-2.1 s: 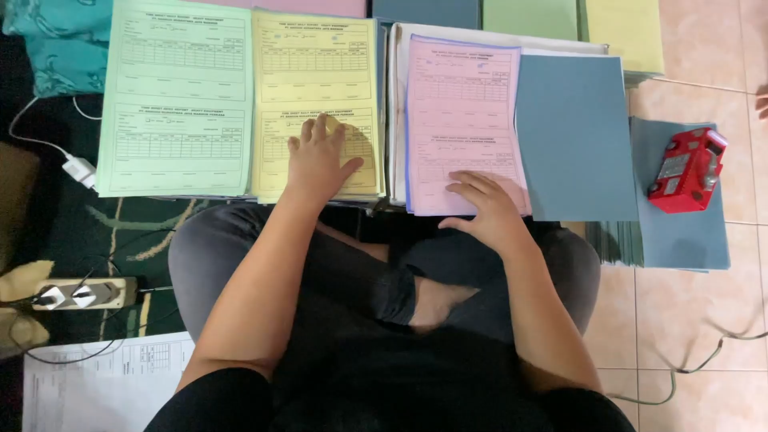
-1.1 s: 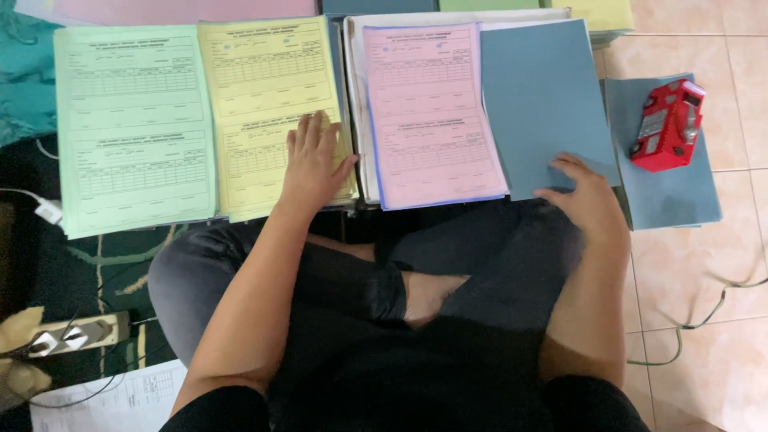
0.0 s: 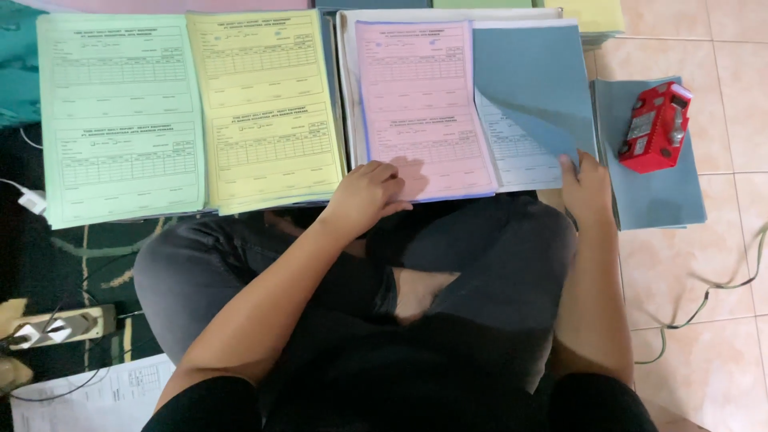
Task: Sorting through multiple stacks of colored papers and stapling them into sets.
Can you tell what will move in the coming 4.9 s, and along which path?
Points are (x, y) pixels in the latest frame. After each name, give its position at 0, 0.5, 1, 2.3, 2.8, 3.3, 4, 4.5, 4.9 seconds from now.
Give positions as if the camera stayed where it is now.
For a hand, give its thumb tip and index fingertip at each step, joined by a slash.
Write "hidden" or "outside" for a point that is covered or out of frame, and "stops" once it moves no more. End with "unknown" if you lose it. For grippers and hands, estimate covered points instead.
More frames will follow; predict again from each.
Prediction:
blue cover sheet with collated colored forms: (535, 90) (481, 69) (567, 109) (559, 87) (433, 106) (423, 107) (432, 109) (441, 103) (352, 62)
left hand: (408, 206)/(399, 186) (395, 190)/(387, 198) (432, 211)/(422, 191) (470, 177)/(473, 167) (399, 204)/(391, 204) (405, 199)/(407, 190) (398, 181)/(402, 181) (294, 205)/(282, 179) (292, 206)/(283, 192)
right hand: (566, 158)/(575, 153) (505, 139)/(498, 114) (589, 130)/(601, 146) (603, 140)/(613, 147) (449, 185)/(435, 165) (448, 174)/(440, 160) (452, 182)/(446, 163) (460, 177)/(451, 162) (396, 124)/(396, 108)

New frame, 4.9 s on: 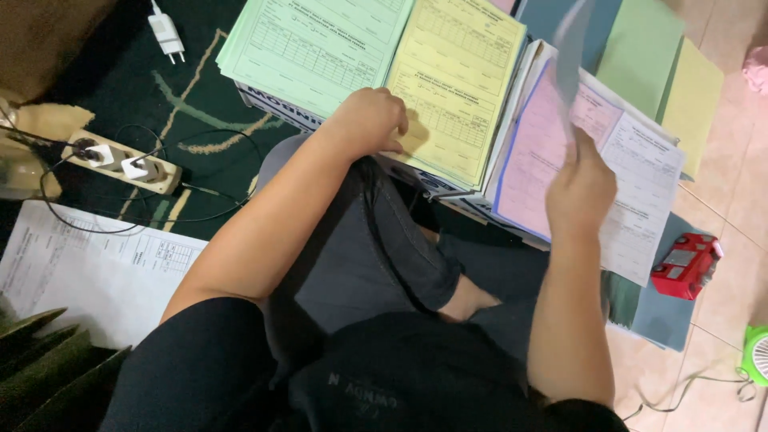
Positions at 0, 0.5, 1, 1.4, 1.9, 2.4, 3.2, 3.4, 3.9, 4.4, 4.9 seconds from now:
blue cover sheet with collated colored forms: (569, 72) (461, 71) outside (359, 40) outside (651, 210) (597, 153) (578, 156) (528, 69) (470, 85) (476, 90)
left hand: (396, 150)/(397, 133) (414, 122)/(405, 122) (257, 91)/(253, 70) (332, 44)/(343, 28) (595, 235)/(593, 237) (585, 244)/(579, 239) (507, 218)/(501, 211) (544, 212)/(540, 214) (396, 167)/(404, 149) (404, 162)/(394, 174) (401, 184)/(396, 166)
right hand: (575, 144)/(571, 130) (435, 144)/(433, 125) (341, 39)/(337, 36) (358, 61)/(358, 69) outside (625, 254)/(621, 237) (576, 216)/(562, 199) (537, 238)/(547, 211) (531, 133)/(526, 105) (452, 153)/(450, 141) (451, 163)/(446, 150)

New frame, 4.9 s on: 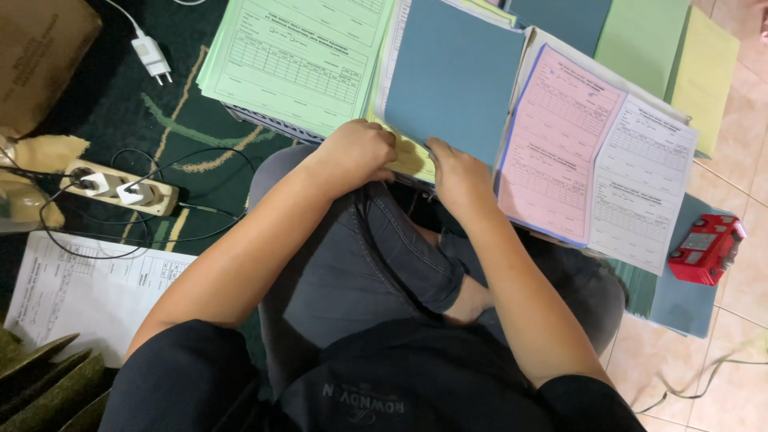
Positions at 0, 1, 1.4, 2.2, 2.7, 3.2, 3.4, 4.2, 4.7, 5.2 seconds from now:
blue cover sheet with collated colored forms: (454, 79) (408, 9) (343, 33) (338, 38) (374, 26) outside (717, 211) (664, 206) (666, 193) (581, 141)
left hand: (388, 179)/(382, 162) (266, 117)/(268, 79) (252, 105)/(260, 88) (244, 100)/(252, 82) (305, 58)/(321, 43) (613, 234)/(614, 230) (586, 252)/(586, 235) (605, 244)/(596, 239) (567, 209)/(567, 201) (499, 222)/(499, 204)
right hand: (435, 154)/(429, 142) (424, 16)/outside (327, 100)/(321, 91) (326, 103)/(319, 82) (339, 84)/(343, 89) outside (717, 234)/(707, 206) (644, 252)/(638, 238) (694, 242)/(709, 238) (562, 202)/(550, 186)

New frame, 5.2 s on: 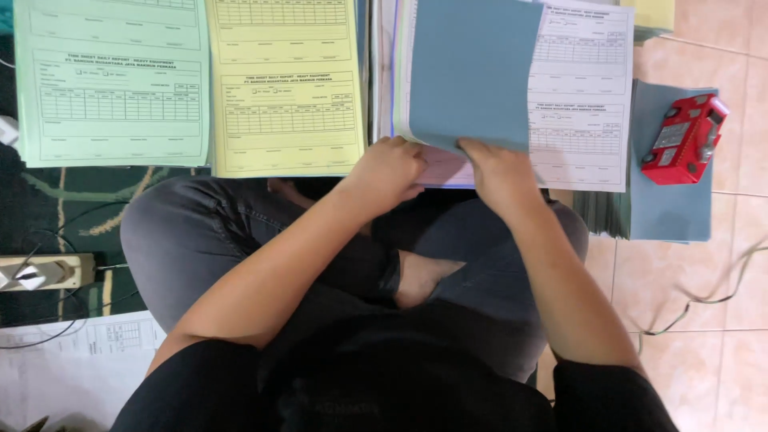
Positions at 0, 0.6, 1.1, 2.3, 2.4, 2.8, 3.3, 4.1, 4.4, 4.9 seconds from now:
blue cover sheet with collated colored forms: (472, 72) (464, 80) (463, 84) (455, 61) (355, 5) (301, 54) (302, 66) (137, 60) (141, 71) (182, 62)
left hand: (420, 191)/(414, 172) (405, 173)/(406, 182) (420, 209)/(417, 186) (292, 175)/(281, 145) (281, 182)/(275, 154) (268, 176)/(266, 169) (258, 153)/(255, 155) (118, 175)/(109, 150) (108, 173)/(100, 147) (163, 131)/(166, 116)
right hand: (474, 149)/(457, 136) (463, 158)/(461, 160) (477, 170)/(461, 153) (486, 96)/(488, 82) (406, 92)/(401, 82) (321, 142)/(310, 131) (307, 162)/(314, 138) (161, 127)/(154, 123) (165, 132)/(155, 128) (212, 69)/(218, 71)

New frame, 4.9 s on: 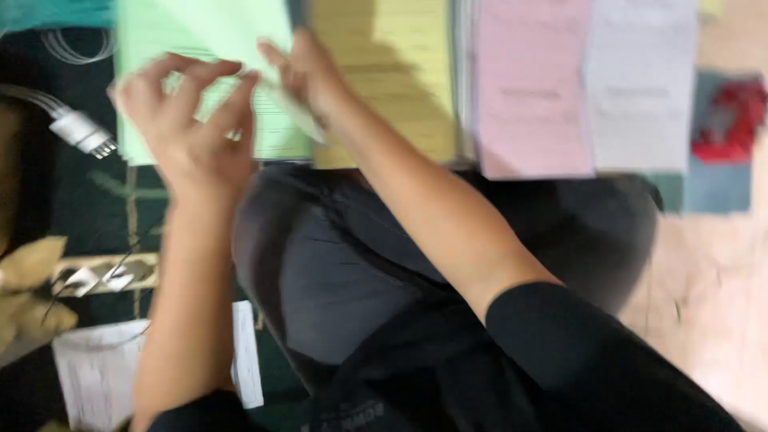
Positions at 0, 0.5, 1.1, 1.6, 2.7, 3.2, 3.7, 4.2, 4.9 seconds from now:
blue cover sheet with collated colored forms: (240, 42) (458, 43) (662, 43) (630, 46) (533, 51) outside (391, 11) (388, 14) (383, 10)
left hand: (255, 107)/(265, 90) (601, 149)/(595, 147) (586, 132)/(579, 135) (530, 123)/(526, 100) (525, 133)/(508, 135) (366, 140)/(354, 110) (350, 149)/(348, 121) (348, 147)/(343, 123) (337, 128)/(342, 130)
right hand: (272, 48)/(272, 50) (742, 69)/(746, 27) (633, 135)/(631, 107) (639, 99)/(629, 120) (525, 144)/(530, 118) (584, 18)/outside (413, 92)/(394, 84) (403, 101)/(401, 92) (400, 112)/(394, 93)

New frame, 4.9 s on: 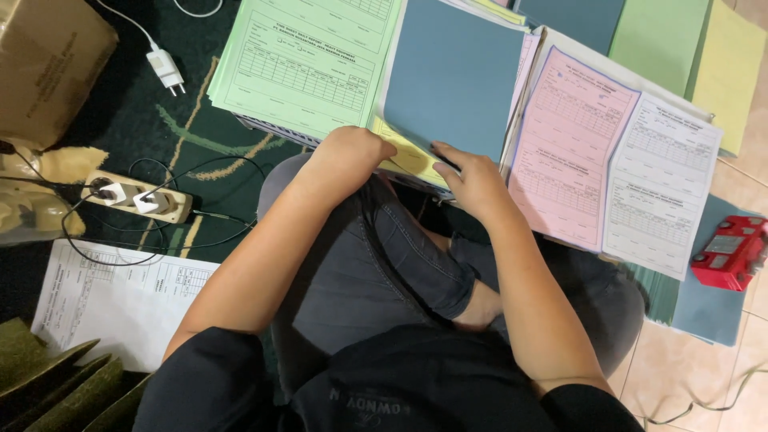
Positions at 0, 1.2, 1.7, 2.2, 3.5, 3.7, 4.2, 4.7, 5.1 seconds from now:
blue cover sheet with collated colored forms: (454, 79) (446, 82) outside (319, 28) (309, 29) (309, 29) (375, 9) (727, 196) (662, 184)
left hand: (376, 157)/(380, 161) (398, 137)/(387, 146) (249, 132)/(249, 93) (244, 119)/(247, 97) (241, 112)/(242, 98) (223, 105)/(228, 101) (359, 72)/(376, 28) (612, 251)/(606, 241) (596, 254)/(587, 241)
right hand: (437, 164)/(437, 147) (424, 164)/(431, 150) (374, 44)/(355, 16) (315, 110)/(306, 101) (312, 117)/(304, 97) (311, 115)/(303, 97) (403, 69)/(412, 73) (755, 234)/(748, 196) (662, 256)/(645, 232)

